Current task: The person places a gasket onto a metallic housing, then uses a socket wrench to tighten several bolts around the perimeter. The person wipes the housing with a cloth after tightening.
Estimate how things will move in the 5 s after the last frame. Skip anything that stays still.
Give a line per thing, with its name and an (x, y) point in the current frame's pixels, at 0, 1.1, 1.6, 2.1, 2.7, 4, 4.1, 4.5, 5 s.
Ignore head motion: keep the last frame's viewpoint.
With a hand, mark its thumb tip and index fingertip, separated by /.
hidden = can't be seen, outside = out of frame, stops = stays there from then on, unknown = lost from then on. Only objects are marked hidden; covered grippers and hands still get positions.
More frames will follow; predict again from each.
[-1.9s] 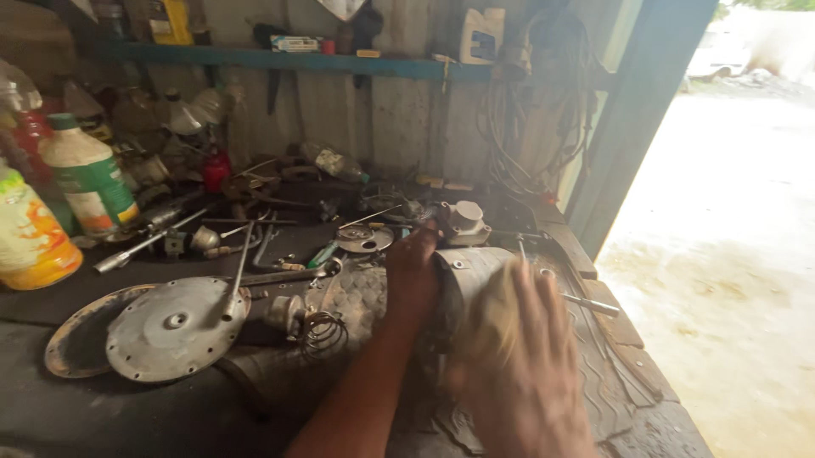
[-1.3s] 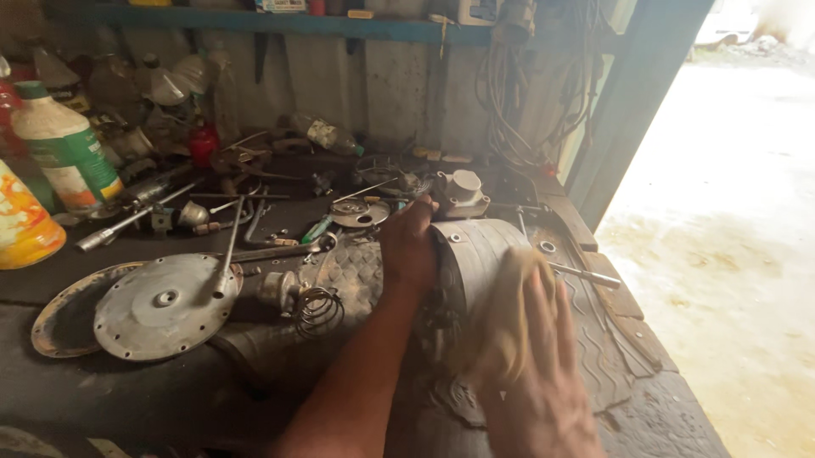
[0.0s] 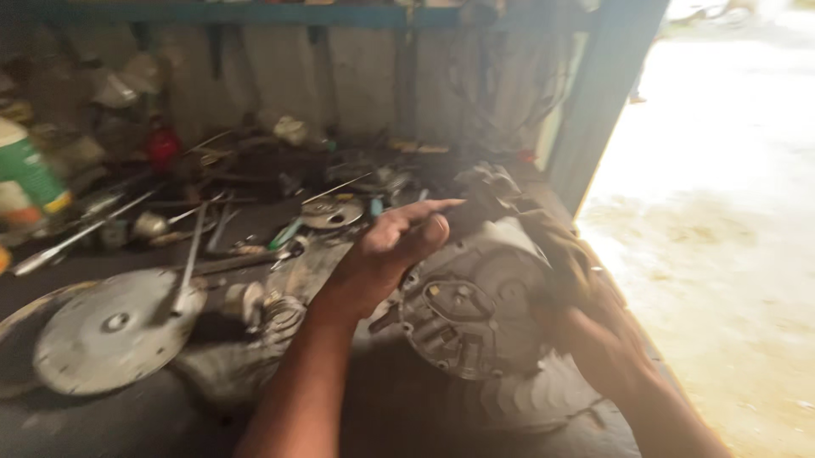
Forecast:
round metal housing: (469, 303) (451, 277) (439, 258) (436, 268) (431, 258) (422, 264) (438, 265) stops
dirty brown cloth: (554, 254) (511, 176) (469, 208) (458, 222) (479, 245) (474, 252) (520, 222) (495, 259) (489, 259)
left hand: (439, 226)/(461, 210) (417, 209)/(422, 193) (395, 199)/(413, 188) (392, 207)/(404, 196) (389, 205)/(400, 194) (380, 208)/(395, 202) (381, 208)/(396, 204) (382, 210)/(396, 203) (387, 209)/(398, 199)
right hand: (538, 307)/(535, 227) (480, 193)/(483, 169) (390, 315)/(418, 220) (426, 331)/(406, 266) (486, 308)/(461, 283) (508, 291)/(490, 293) (527, 229)/(504, 241) (487, 293)/(478, 288) (492, 301)/(489, 295)

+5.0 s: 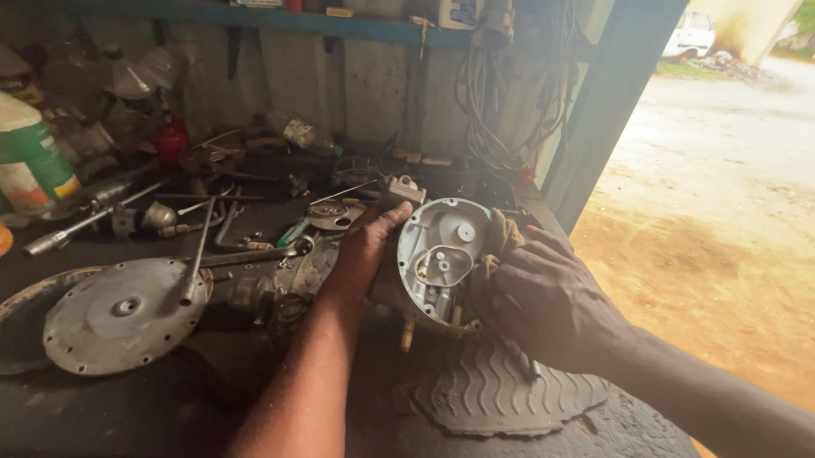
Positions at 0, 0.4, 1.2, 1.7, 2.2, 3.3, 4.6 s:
dirty brown cloth: (500, 261) (580, 248) (633, 307) (600, 340) (591, 346) (577, 348) (464, 239)
right hand: (502, 301)/(499, 295) (533, 226)/(525, 205) (581, 319)/(577, 287) (633, 318)/(620, 291) (632, 322)/(614, 297) (609, 303)/(588, 282) (390, 287)/(436, 220)

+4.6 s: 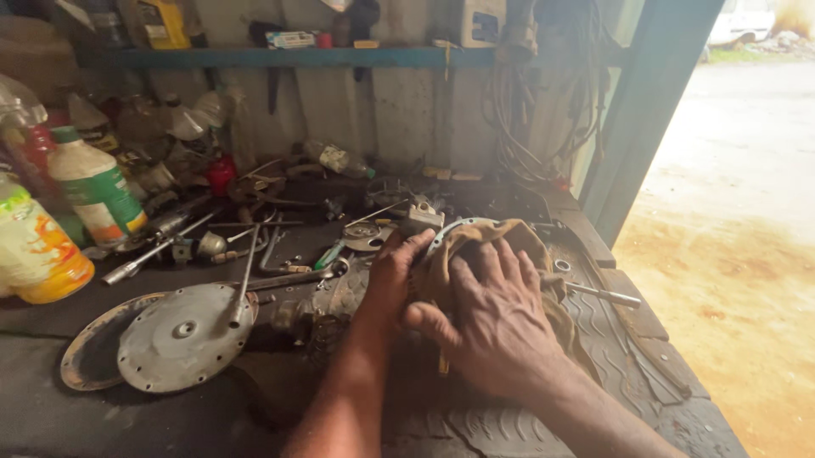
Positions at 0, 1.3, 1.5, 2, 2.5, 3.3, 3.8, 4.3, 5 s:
round metal housing: (478, 282) (468, 291) (485, 273) (470, 290) (465, 285) (459, 291) (459, 294) (454, 297) (471, 309)
dirty brown cloth: (484, 261) (473, 241) (425, 293) (579, 336) (538, 285) (600, 286) (666, 212) (593, 183) (529, 246)
left hand: (424, 233)/(431, 222) (423, 234)/(429, 220) (423, 235)/(430, 224) (413, 229)/(428, 230) (388, 220)/(410, 233) (390, 235)/(386, 242) (383, 231)/(388, 240) (378, 234)/(381, 247) (398, 250)/(406, 264)
right hand: (414, 311)/(456, 243) (479, 267)/(467, 268) (438, 328)/(406, 313) (532, 341)/(514, 319) (531, 257)/(513, 258) (653, 228)/(628, 226) (676, 225)/(665, 207) (592, 186)/(577, 179) (522, 223)/(496, 239)

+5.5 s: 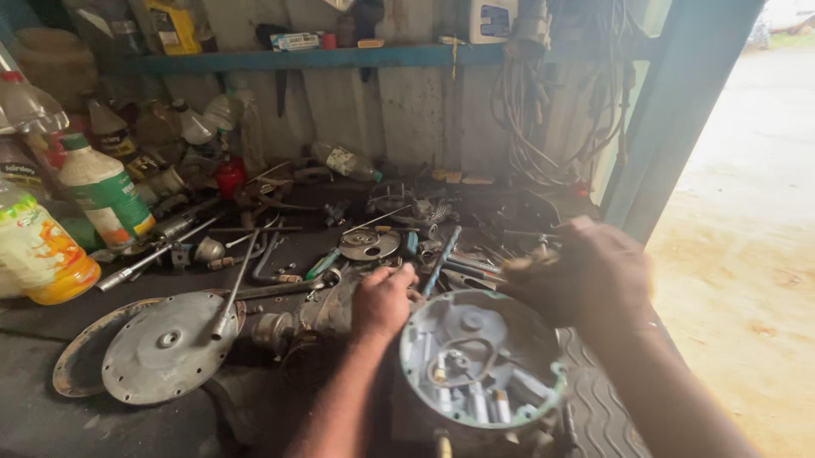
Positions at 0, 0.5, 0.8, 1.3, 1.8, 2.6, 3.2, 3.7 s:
dirty brown cloth: (548, 280) (629, 272) (538, 290) (536, 289) (541, 295) stops
thin blue metal tool: (442, 261) (442, 261) (442, 261) (451, 231) (446, 253) (438, 256) stops
left hand: (413, 271)/(417, 285) (377, 249)/(381, 255) (436, 261)/(431, 255) (450, 266)/(448, 238) (445, 273)/(440, 252) (442, 274)/(432, 258) (446, 274)/(432, 258) (446, 268)/(432, 263)
right hand: (581, 224)/(560, 230) (691, 211)/(657, 206) (513, 293)/(516, 275) (523, 287)/(531, 278) (574, 269)/(573, 269) (559, 296)/(552, 290) (566, 293)/(553, 281) (552, 276)/(556, 278)

